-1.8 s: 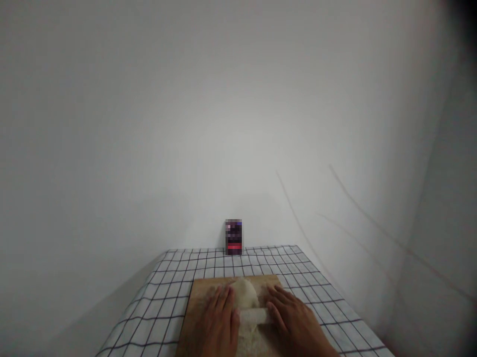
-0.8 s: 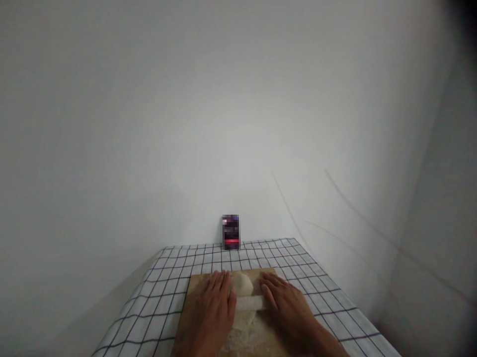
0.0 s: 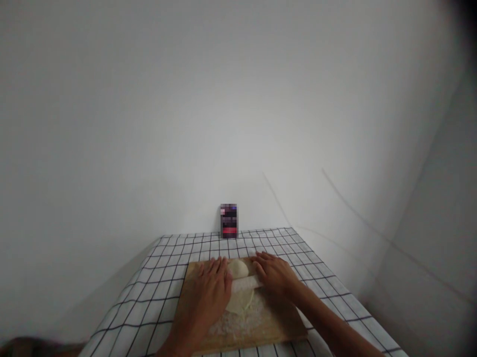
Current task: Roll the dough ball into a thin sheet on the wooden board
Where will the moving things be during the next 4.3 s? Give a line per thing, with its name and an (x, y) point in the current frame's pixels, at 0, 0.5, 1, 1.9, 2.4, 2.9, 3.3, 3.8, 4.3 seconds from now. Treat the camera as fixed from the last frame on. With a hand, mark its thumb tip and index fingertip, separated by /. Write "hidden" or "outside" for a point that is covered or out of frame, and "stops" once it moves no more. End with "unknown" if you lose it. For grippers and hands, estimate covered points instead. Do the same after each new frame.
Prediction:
floured wooden rolling pin: (244, 284) (246, 300) (243, 283) (246, 294) (246, 292) (247, 294) (246, 302) (247, 305) (248, 306)
left hand: (229, 276)/(229, 262) (232, 304)/(232, 275) (230, 275)/(229, 260) (231, 289)/(230, 267) (231, 285)/(232, 266) (234, 287)/(232, 266) (237, 302)/(235, 276) (237, 310)/(237, 279) (239, 318)/(235, 282)
right hand: (255, 264)/(251, 260) (263, 293)/(256, 280) (255, 263)/(252, 261) (259, 280)/(253, 271) (258, 273)/(252, 269) (259, 276)/(254, 272) (262, 287)/(255, 277) (260, 296)/(252, 283) (261, 305)/(254, 281)

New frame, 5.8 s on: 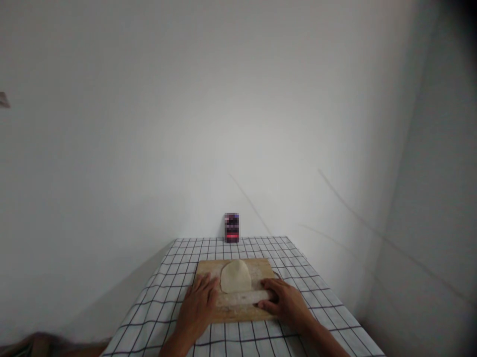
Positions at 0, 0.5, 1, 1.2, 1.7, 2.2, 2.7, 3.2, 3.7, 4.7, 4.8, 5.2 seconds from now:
floured wooden rolling pin: (242, 298) (245, 299) (246, 301) (244, 308) (259, 317) (244, 297) (239, 276) (241, 283) (241, 292) (243, 286) (243, 287) (239, 289)
left hand: (211, 294)/(219, 284) (248, 279)/(241, 265) (248, 256)/(244, 266) (246, 254)/(243, 263) (249, 267)/(243, 270) (236, 253)/(235, 262) (228, 257)/(230, 261) (228, 267)/(228, 260) (229, 282)/(229, 269) (231, 279)/(232, 263) (232, 285)/(232, 266) (224, 291)/(227, 273)
right hand: (261, 306)/(260, 290) (259, 311)/(262, 297) (261, 312)/(264, 299) (261, 321)/(264, 307) (263, 322)/(265, 318) (259, 304)/(269, 302) (246, 272)/(260, 274) (257, 269)/(252, 266) (255, 280)/(258, 293) (256, 275)/(250, 271) (256, 282)/(252, 271) (253, 275)/(255, 287)

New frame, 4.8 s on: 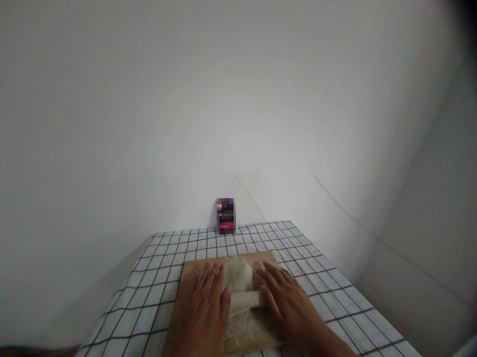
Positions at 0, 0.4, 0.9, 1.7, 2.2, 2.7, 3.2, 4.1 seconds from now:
floured wooden rolling pin: (244, 299) (238, 302) (234, 280) (243, 301) (242, 290) (244, 282) (251, 302) (251, 309)
left hand: (229, 297)/(228, 270) (219, 305)/(221, 279) (210, 278)/(218, 266) (224, 300)/(224, 272) (225, 287)/(223, 268) (226, 270)/(225, 254) (237, 294)/(232, 268) (242, 311)/(234, 278)
right hand: (262, 290)/(254, 274) (257, 282)/(260, 295) (253, 258)/(257, 264) (265, 291)/(253, 282) (256, 263)/(265, 280) (258, 264)/(251, 262) (266, 299)/(257, 281) (269, 301)/(259, 284)

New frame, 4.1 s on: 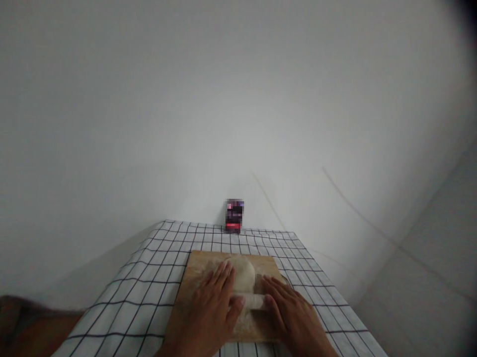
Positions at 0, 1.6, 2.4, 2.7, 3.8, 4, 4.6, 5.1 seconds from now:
floured wooden rolling pin: (250, 301) (245, 279) (245, 281) (245, 282) (248, 286) (247, 295) (242, 271) (250, 285)
left hand: (241, 301)/(237, 271) (234, 269)/(231, 254) (234, 271)/(233, 256) (235, 268)/(231, 252) (237, 276)/(235, 256) (237, 295)/(235, 267) (226, 269)/(231, 259) (239, 286)/(238, 261)
right hand: (267, 298)/(258, 282) (256, 256)/(251, 254) (258, 260)/(255, 263) (259, 262)/(254, 260) (263, 273)/(257, 271) (264, 287)/(264, 291) (255, 249)/(256, 256) (266, 279)/(259, 268)

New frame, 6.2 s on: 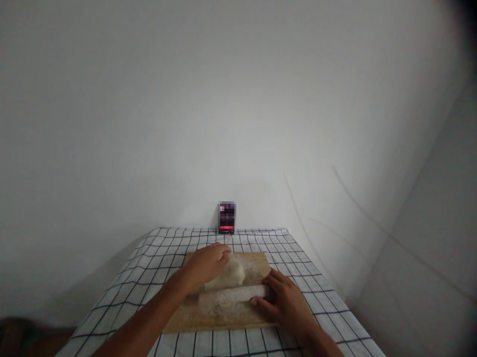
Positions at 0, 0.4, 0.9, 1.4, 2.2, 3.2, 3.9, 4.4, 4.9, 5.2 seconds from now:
floured wooden rolling pin: (236, 295) (228, 278) (232, 285) (234, 294) (234, 277) (235, 275) (236, 295) (234, 305) (233, 305) (231, 274)
left hand: (230, 254)/(233, 257) (216, 258)/(221, 256) (218, 267)/(217, 255) (218, 283)/(220, 268) (222, 269)/(222, 255) (219, 268)/(220, 257) (228, 297)/(223, 270) (227, 322)/(225, 284) (219, 315)/(223, 301) (219, 277)/(222, 270)
right hand: (254, 299)/(260, 292) (237, 270)/(251, 274) (249, 267)/(243, 265) (250, 286)/(252, 295) (249, 257)/(246, 261) (248, 254)/(251, 263) (250, 296)/(252, 282) (247, 312)/(252, 286) (247, 307)/(252, 299) (244, 280)/(255, 278)

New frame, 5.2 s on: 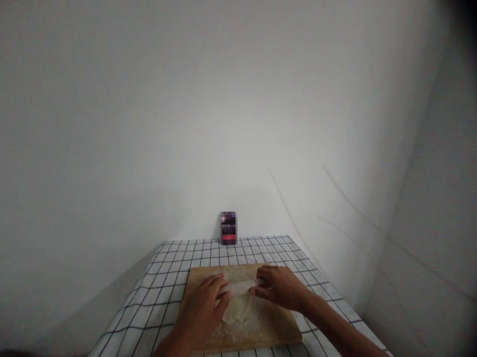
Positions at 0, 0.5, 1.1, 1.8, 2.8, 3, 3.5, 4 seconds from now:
floured wooden rolling pin: (238, 288) (238, 286) (242, 304) (241, 290) (243, 302) (241, 293) (242, 294) (246, 307)
left hand: (227, 291)/(229, 284) (219, 281)/(224, 271) (229, 307)/(229, 281) (221, 291)/(226, 281) (229, 305)/(230, 284) (227, 295)/(227, 278) (227, 290)/(231, 272) (232, 314)/(235, 283)
right hand: (252, 292)/(263, 289) (250, 267)/(254, 276) (258, 300)/(259, 303) (253, 264)/(250, 269) (263, 286)/(258, 282) (257, 269)/(260, 278) (258, 272)/(251, 269) (267, 300)/(262, 301)

